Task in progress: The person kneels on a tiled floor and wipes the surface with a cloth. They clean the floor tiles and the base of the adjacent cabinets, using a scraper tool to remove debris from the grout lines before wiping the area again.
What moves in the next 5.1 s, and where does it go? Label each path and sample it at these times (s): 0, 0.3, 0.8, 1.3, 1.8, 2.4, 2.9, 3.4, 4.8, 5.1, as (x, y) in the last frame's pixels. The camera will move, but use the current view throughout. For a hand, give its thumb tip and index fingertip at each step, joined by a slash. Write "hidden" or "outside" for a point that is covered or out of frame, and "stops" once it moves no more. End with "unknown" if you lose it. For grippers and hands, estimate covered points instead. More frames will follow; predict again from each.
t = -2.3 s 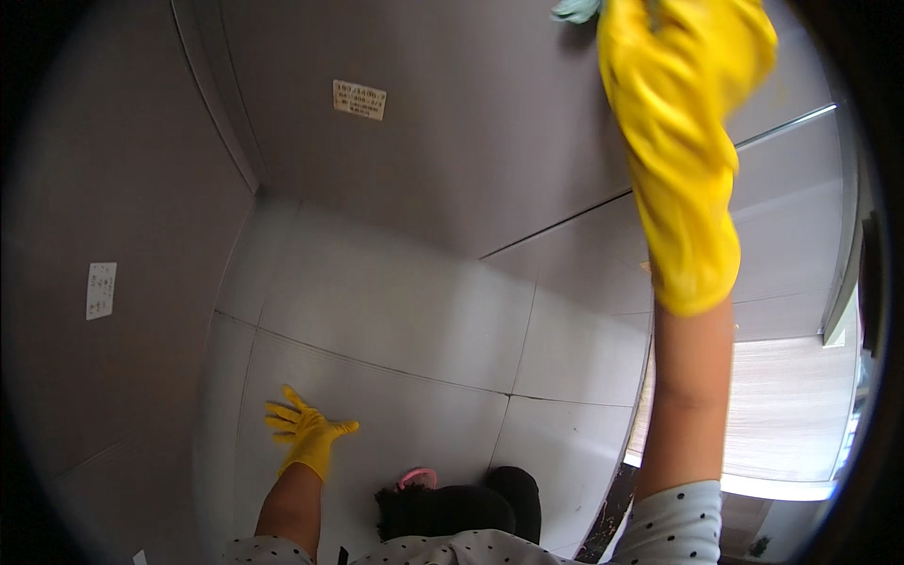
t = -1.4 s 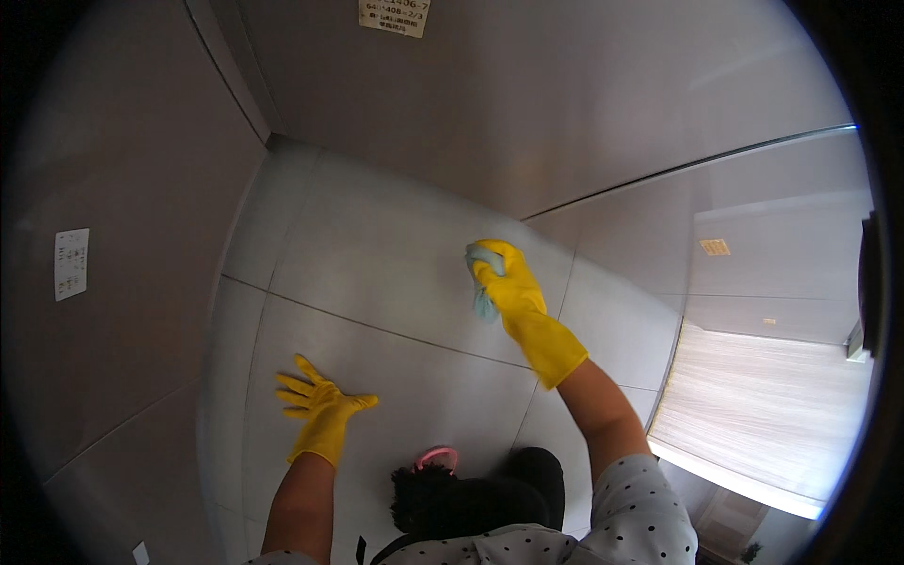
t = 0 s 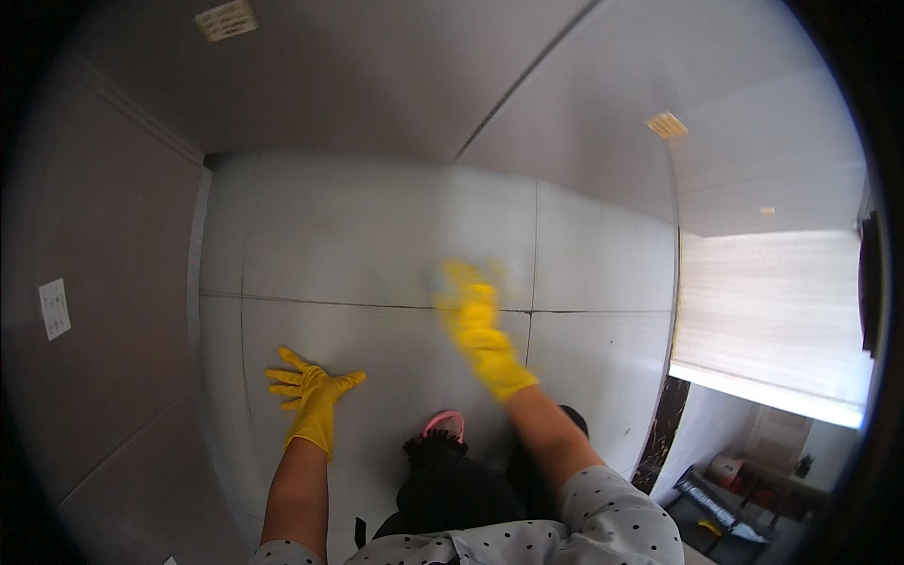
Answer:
light green cleaning cloth: (455, 282) (417, 284) (554, 328) (588, 327) hidden hidden hidden (535, 470) (574, 466) (563, 478)
left hand: (363, 376)/(279, 355) (352, 375)/(272, 355) (337, 372)/(267, 351) (412, 363)/(402, 329) (463, 356)/(463, 323) (470, 404)/(482, 352) (475, 422)/(484, 359) (492, 444)/(503, 379) (521, 434)/(534, 403) (568, 454)/(575, 451)
right hand: (446, 296)/(454, 271) (424, 298)/(427, 278) (549, 331)/(567, 320) (585, 331)/(597, 326) (535, 358)/(546, 344) (535, 437)/(531, 429) (526, 460)/(525, 449) (543, 471)/(540, 462) (566, 474)/(579, 460) (557, 487)/(564, 471)

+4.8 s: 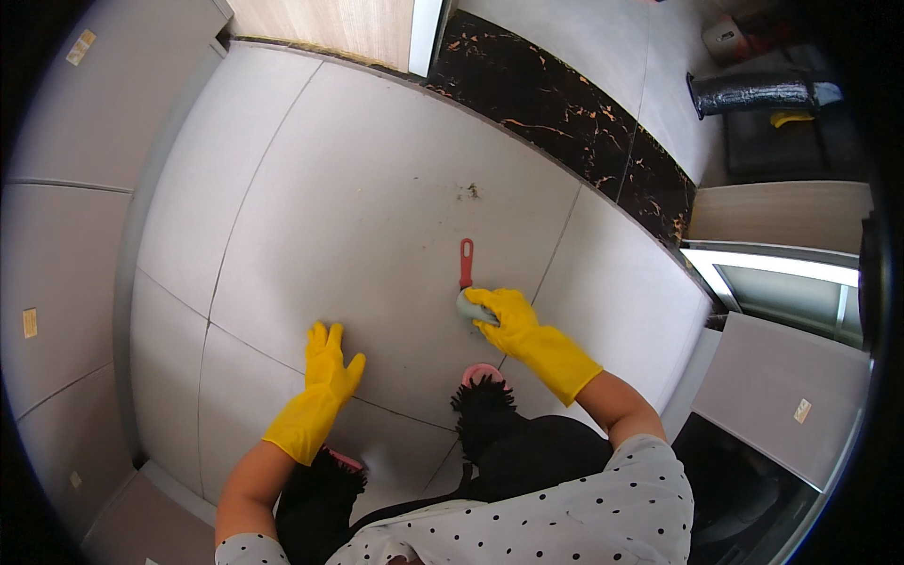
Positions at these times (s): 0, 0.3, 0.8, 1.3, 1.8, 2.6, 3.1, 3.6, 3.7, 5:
light green cleaning cloth: (473, 307) (473, 337) (493, 335) (456, 345) (294, 382) (279, 341) (278, 343) (270, 346) (268, 349) (192, 367)
red-handled scraper: (466, 268) (466, 268) (474, 251) (260, 345) (257, 446) (215, 379) (217, 382) (218, 379) (213, 379) (211, 366)
left hand: (362, 362)/(335, 328) (424, 322)/(434, 305) (478, 291)/(480, 283) (279, 350)/(276, 324) (254, 435)/(262, 429) (214, 374)/(224, 366) (213, 375)/(225, 366) (212, 372)/(225, 363) (215, 375)/(228, 368) (235, 420)/(197, 415)
right hand: (477, 323)/(470, 295) (481, 350)/(462, 330) (496, 349)/(480, 328) (484, 342)/(455, 324) (318, 366)/(300, 346) (303, 334)/(288, 314) (303, 335)/(287, 314) (295, 339)/(281, 318) (293, 341)/(279, 321) (206, 366)/(225, 373)

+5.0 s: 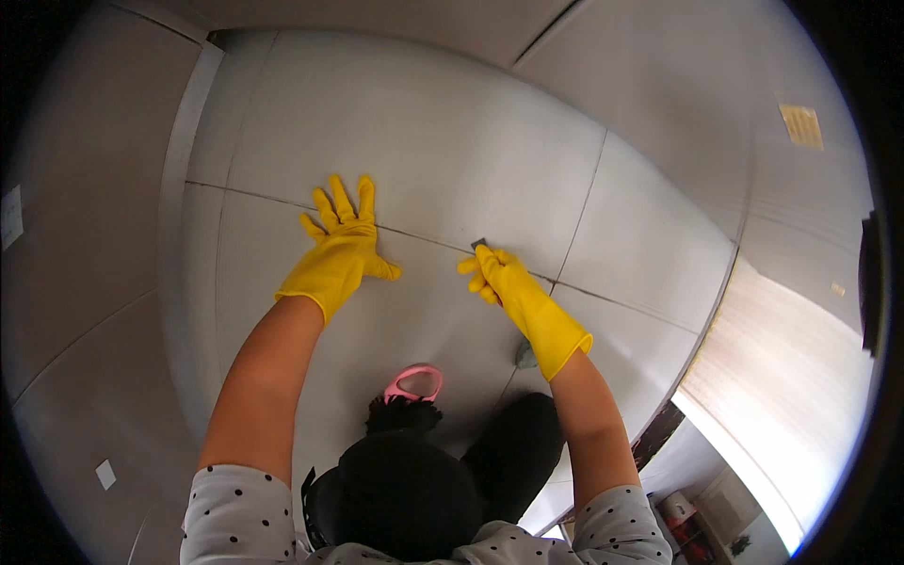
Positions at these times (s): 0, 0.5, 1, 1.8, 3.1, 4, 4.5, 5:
light green cleaning cloth: (525, 355) (525, 355) (525, 355) (525, 355) (525, 355) (525, 355) (525, 355) (422, 320)
red-handled scraper: (484, 258) (476, 253) (470, 262) (462, 256) (462, 241) (389, 306) (370, 349) (278, 365)
right hand: (478, 243)/(464, 263) (469, 237)/(459, 265) (465, 240)/(451, 258) (459, 237)/(437, 261) (468, 191)/(440, 211) (383, 312)/(375, 320) (412, 378)/(415, 370) (431, 315)/(432, 294)

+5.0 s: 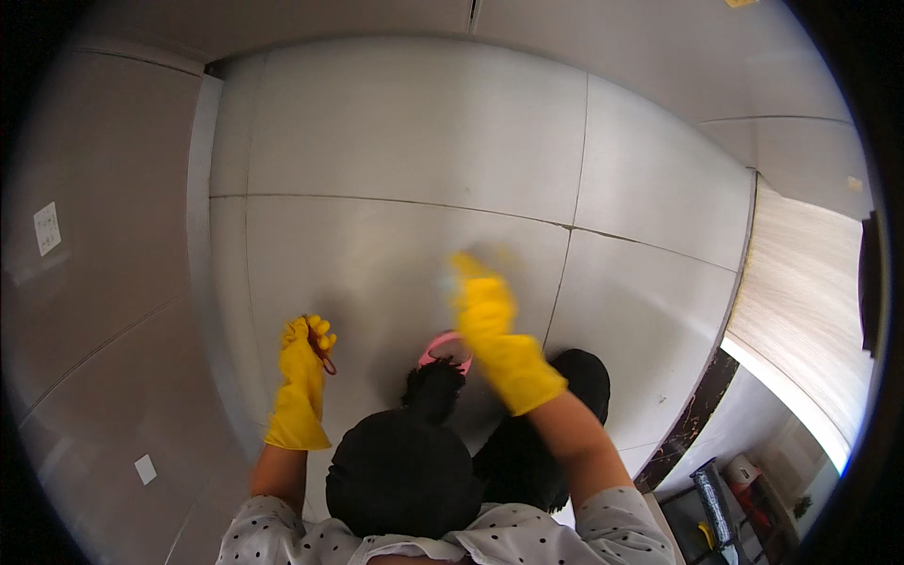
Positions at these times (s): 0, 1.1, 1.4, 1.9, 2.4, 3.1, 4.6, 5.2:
light green cleaning cloth: (452, 284) (567, 253) (592, 246) (573, 233) (551, 219) hidden (650, 249) (650, 249)
red-handled scraper: (319, 350) (307, 196) (375, 181) (371, 186) (389, 176) hidden (543, 190) (553, 190)
left hand: (300, 315)/(314, 316) (317, 191)/(313, 183) (374, 179)/(364, 160) (376, 188)/(367, 162) (396, 171)/(393, 156) (514, 194)/(521, 174) (540, 187)/(559, 166) (547, 184)/(567, 168)
right hand: (461, 279)/(459, 257) (397, 214)/(393, 203) (578, 236)/(592, 216) (518, 142)/(521, 122) (561, 228)/(573, 208) (543, 91)/(541, 80) (614, 116)/(627, 102) (622, 128)/(638, 117)

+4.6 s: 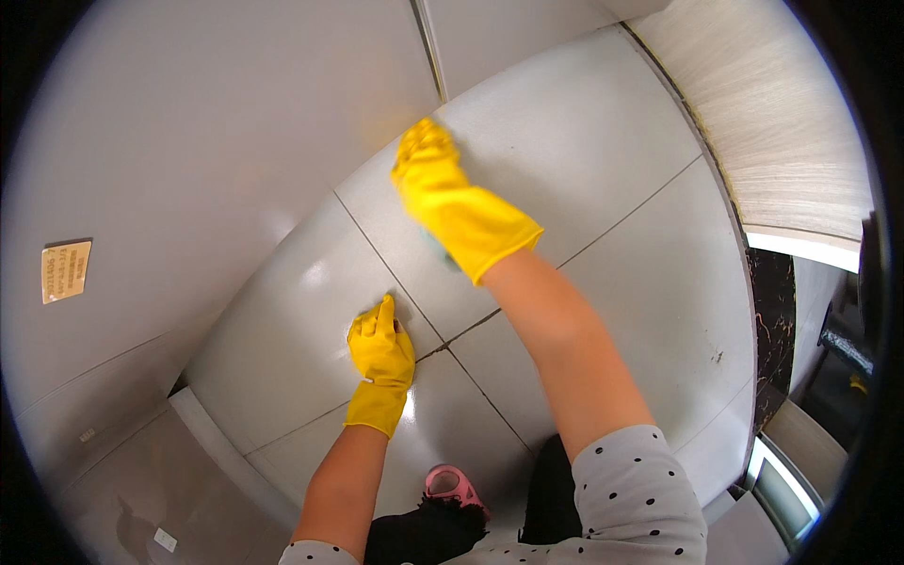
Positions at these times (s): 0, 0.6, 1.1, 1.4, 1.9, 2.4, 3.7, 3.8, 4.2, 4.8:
red-handled scraper: (397, 326) (403, 321) (403, 323) (403, 323) (403, 321) (398, 245) (389, 396) (388, 400) (392, 406) (381, 406)
left hand: (396, 322)/(389, 295) (398, 316)/(393, 293) (400, 319)/(393, 296) (402, 318)/(392, 294) (403, 316)/(391, 291) (390, 199)/(410, 193) (380, 359)/(398, 342) (380, 361)/(398, 344) (387, 369)/(405, 353) (380, 360)/(384, 346)
right hand: (406, 168)/(405, 136) (404, 192)/(411, 155) (435, 322)/(413, 303) (460, 216)/(472, 188) (441, 215)/(448, 223) (433, 237)/(436, 249) (709, 380)/(711, 376) (708, 382)/(709, 377) (724, 394)/(719, 391) (635, 357)/(662, 323)

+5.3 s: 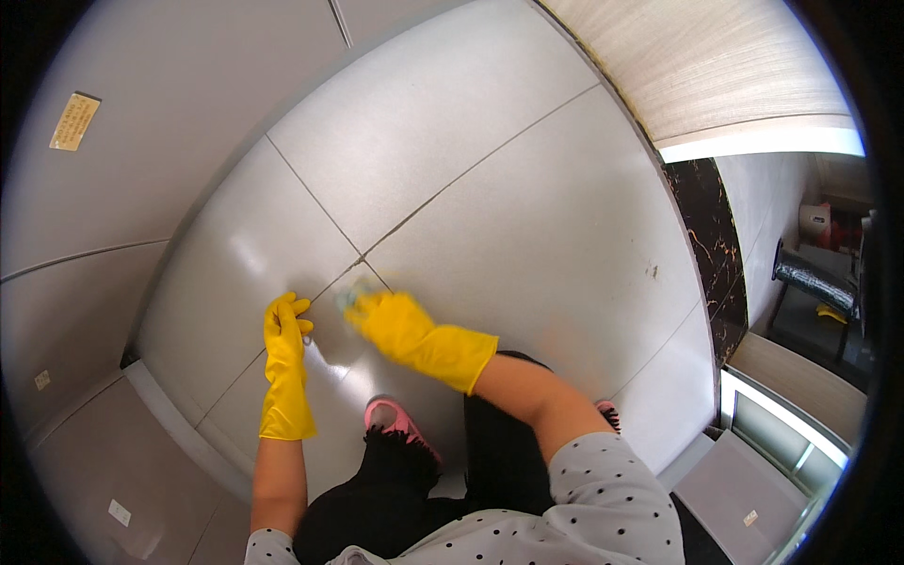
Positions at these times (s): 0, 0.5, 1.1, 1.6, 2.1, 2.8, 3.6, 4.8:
light green cleaning cloth: (353, 295) (469, 250) (507, 184) (488, 189) (474, 224) (538, 182) (411, 100) (333, 95)
red-handled scraper: (305, 339) hidden hidden (252, 317) (255, 320) (268, 294) hidden hidden
left hand: (281, 302)/(290, 296) (270, 307)/(277, 300) (268, 308)/(268, 300) (251, 295)/(248, 287) (259, 299)/(255, 290) (265, 276)/(259, 264) (399, 189)/(388, 162) (396, 180)/(401, 164)
right hand: (371, 307)/(361, 297) (463, 242)/(462, 221) (501, 167)/(504, 152) (472, 212)/(484, 194) (458, 238)/(463, 210) (515, 179)/(523, 166) (415, 102)/(419, 85) (354, 89)/(343, 78)

